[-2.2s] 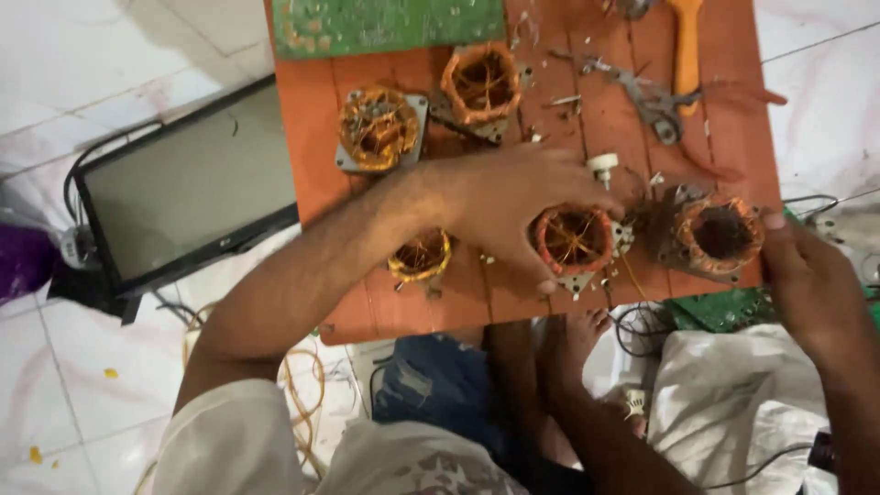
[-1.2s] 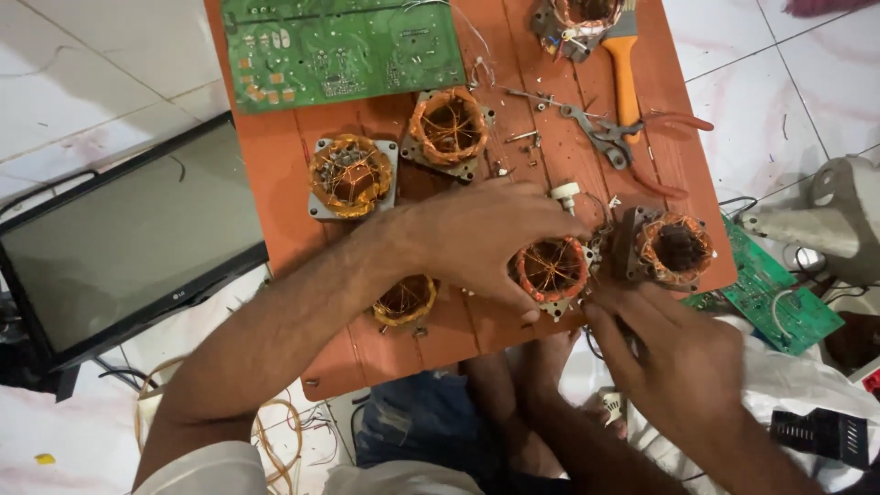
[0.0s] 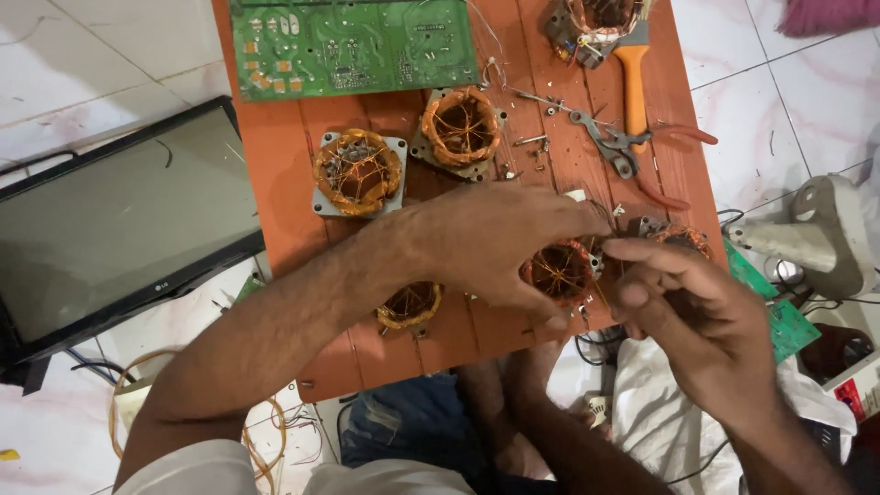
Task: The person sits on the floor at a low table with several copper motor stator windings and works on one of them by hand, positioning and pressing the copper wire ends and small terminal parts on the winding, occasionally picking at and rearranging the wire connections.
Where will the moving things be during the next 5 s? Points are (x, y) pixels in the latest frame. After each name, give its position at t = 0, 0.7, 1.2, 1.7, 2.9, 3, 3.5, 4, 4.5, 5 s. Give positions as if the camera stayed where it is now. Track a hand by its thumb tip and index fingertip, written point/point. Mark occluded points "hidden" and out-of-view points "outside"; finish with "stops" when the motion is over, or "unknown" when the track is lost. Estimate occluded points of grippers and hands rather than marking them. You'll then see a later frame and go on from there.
reddish copper-wound motor stator: (558, 272) (557, 279) (558, 268) (552, 256) stops
left hand: (558, 328)/(601, 227) (586, 255)/(569, 228) (576, 221)/(567, 212) (571, 215)/(554, 207) (516, 225)/(519, 221) (515, 225)/(520, 222) (509, 227)/(521, 222) (524, 229)/(514, 221) (522, 225)/(511, 224) (540, 168)/(548, 134)
right hand: (627, 300)/(614, 247) (589, 306)/(576, 229) (616, 273)/(615, 258) (611, 251)/(608, 235) (605, 256)/(606, 250) (605, 257)/(606, 251) (600, 256)/(601, 248) (586, 249)/(586, 238) (575, 246)/(573, 234) (550, 209)/(542, 205)

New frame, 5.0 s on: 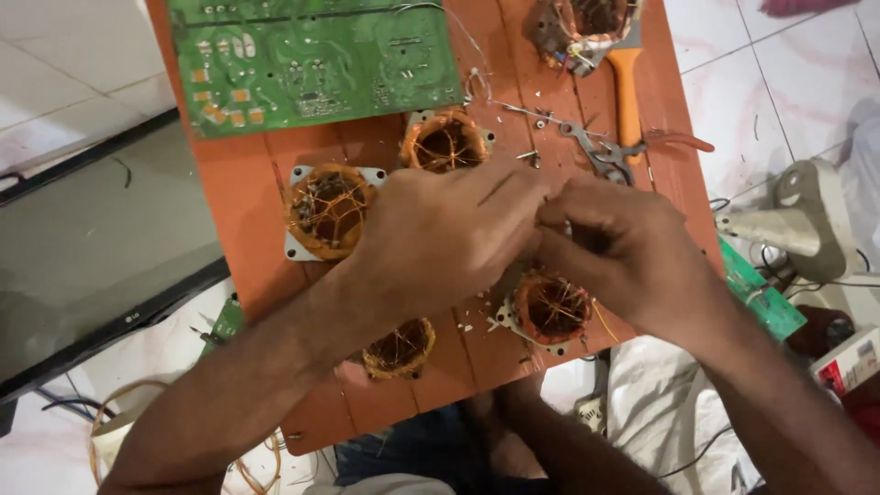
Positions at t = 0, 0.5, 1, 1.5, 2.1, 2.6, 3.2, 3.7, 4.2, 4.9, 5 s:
reddish copper-wound motor stator: (553, 305) (553, 305) (556, 312) (559, 324) (558, 326) (557, 328) (573, 323) (572, 310) (590, 320) (582, 318) (582, 315)
left hand: (533, 212)/(542, 179) (544, 225)/(562, 214) (543, 283)/(543, 283) (551, 299)/(553, 298) (568, 280)/(579, 301) (577, 303)/(571, 305) (561, 305)/(550, 300) (563, 300)/(554, 289) (575, 313)/(577, 307) (571, 279)/(589, 267) (568, 279)/(585, 263)
right hand: (543, 248)/(534, 244) (568, 295)/(556, 301) (602, 346)/(585, 342) (623, 345)/(605, 344) (640, 348)/(618, 342) (623, 349)/(609, 341) (620, 271)/(592, 249) (630, 261)/(608, 230) (568, 217)/(577, 205) (616, 216)/(627, 172) (627, 241)/(641, 204)

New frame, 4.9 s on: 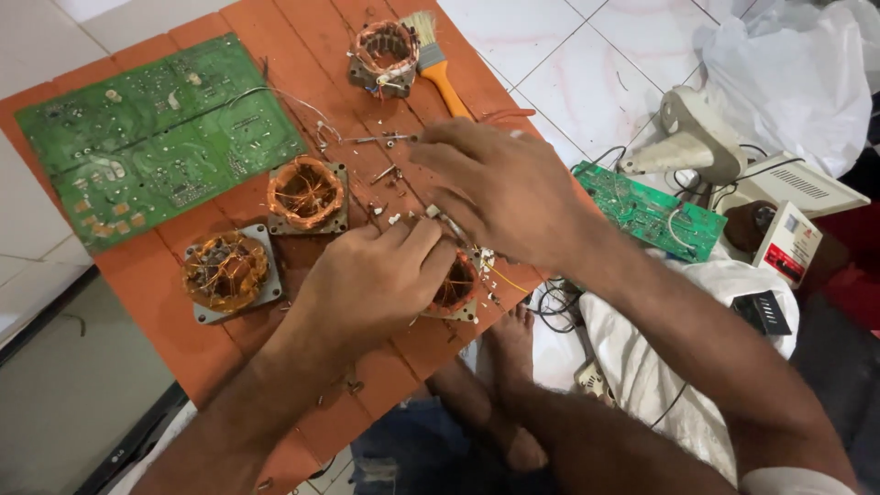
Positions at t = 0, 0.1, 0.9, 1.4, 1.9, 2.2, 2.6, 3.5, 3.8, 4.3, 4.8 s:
reddish copper-wound motor stator: (448, 281) (448, 278) (450, 277) (450, 279) (437, 279) (448, 291) (424, 284) (439, 282) (447, 290) (438, 283) (434, 288)
left hand: (430, 253)/(435, 238) (428, 254)/(433, 236) (431, 249)/(412, 253) (431, 243)/(400, 256) (423, 234)/(396, 277) (421, 240)/(388, 273) (408, 232)/(384, 277) (419, 260)/(399, 278) (436, 282)/(408, 295) (413, 238)/(422, 200) (405, 243)/(394, 239)
right hand: (435, 191)/(418, 156) (451, 207)/(443, 175) (465, 245)/(467, 248) (465, 243)/(470, 248) (422, 297)/(431, 279) (415, 308)/(422, 282) (383, 309)/(392, 305) (440, 230)/(456, 237) (396, 232)/(414, 228) (456, 229)/(446, 193) (443, 321)/(427, 272)

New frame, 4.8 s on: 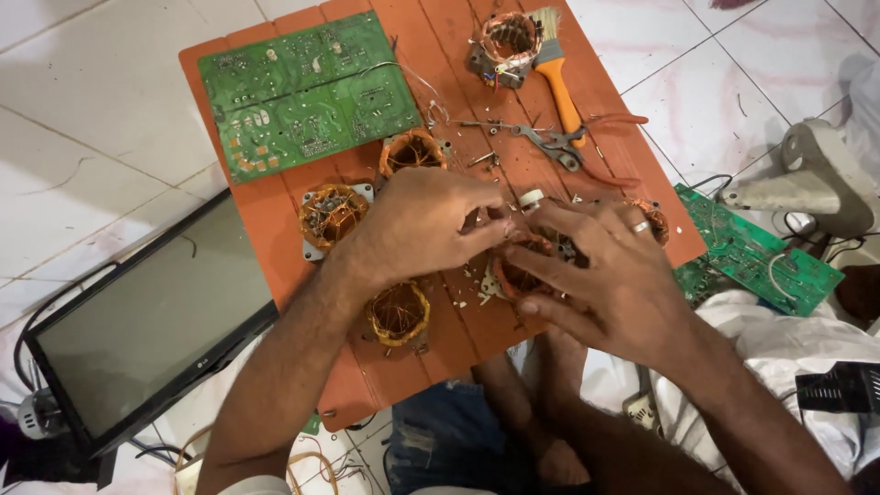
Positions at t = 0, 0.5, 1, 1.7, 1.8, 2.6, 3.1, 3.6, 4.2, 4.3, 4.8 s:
left hand: (500, 225)/(489, 219) (492, 224)/(488, 218) (488, 204)/(505, 183) (527, 262)/(542, 255) (532, 255)/(545, 246) (523, 241)/(526, 228) (519, 257)/(522, 254) (516, 252)/(513, 251) (533, 271)/(566, 226) (536, 272)/(565, 232) (532, 254)/(544, 240)
right hand: (525, 302)/(517, 254) (530, 301)/(523, 254) (527, 311)/(520, 256) (543, 280)/(541, 251) (546, 270)/(549, 246) (569, 268)/(571, 262) (582, 260)/(603, 247) (594, 242)/(591, 228) (587, 258)/(591, 249) (584, 255)/(591, 244) (577, 267)/(576, 256)

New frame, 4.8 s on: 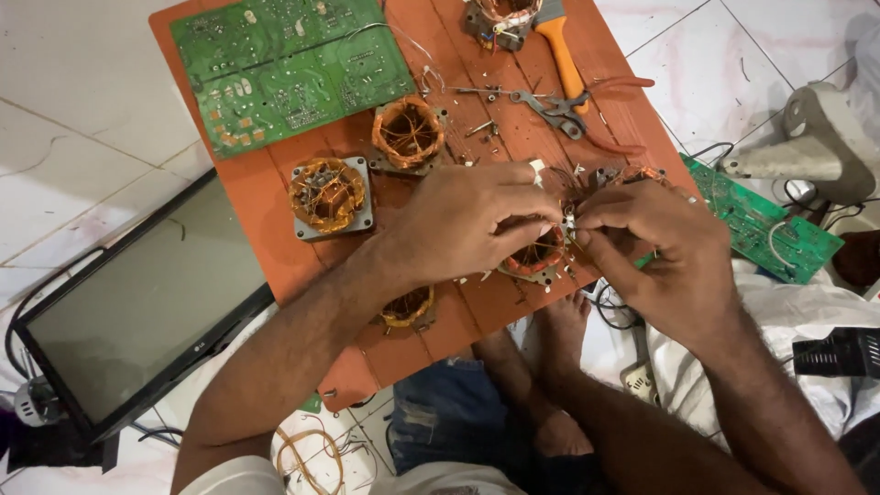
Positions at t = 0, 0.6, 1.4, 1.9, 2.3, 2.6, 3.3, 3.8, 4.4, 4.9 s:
reddish copper-wound motor stator: (533, 243) (541, 241) (538, 243) (541, 245) (543, 252) (543, 251) (546, 251) (544, 252) (553, 256) (545, 249)
left hand: (539, 228)/(553, 213) (530, 213)/(543, 211) (525, 210)/(520, 220) (530, 226)/(546, 230) (533, 234)/(540, 244) (536, 233)/(544, 238) (549, 224)/(538, 235) (540, 223)/(538, 232) (562, 231)/(559, 231) (557, 210)/(564, 203)
right hand: (587, 242)/(586, 230) (632, 248)/(641, 235) (617, 262)/(623, 249) (613, 261)/(620, 251) (607, 264)/(611, 249) (607, 265)/(609, 251) (598, 267)/(601, 252) (578, 265)/(579, 251) (592, 241)/(596, 232) (592, 218)/(605, 223)

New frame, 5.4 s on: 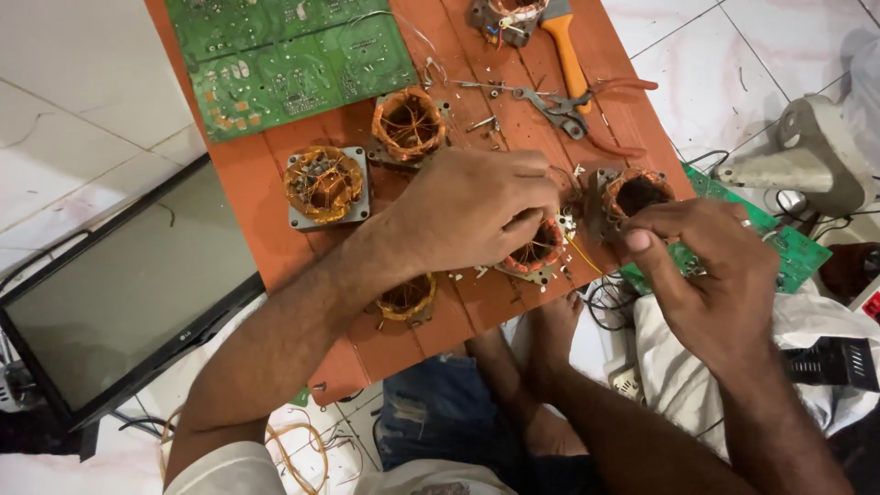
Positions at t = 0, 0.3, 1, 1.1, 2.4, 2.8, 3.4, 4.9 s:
left hand: (536, 211)/(540, 214) (532, 215)/(537, 217) (540, 217)/(543, 222) (539, 216)/(544, 221) (542, 221)/(552, 225) (541, 220)/(556, 223) (538, 219)/(540, 218) (536, 218)/(529, 225)
right hand: (626, 240)/(633, 240) (624, 248)/(628, 246) (557, 247)/(560, 229) (557, 246)/(558, 229) (556, 250)/(565, 243) (552, 249)/(563, 250) (556, 215)/(567, 223) (556, 274)/(550, 262)

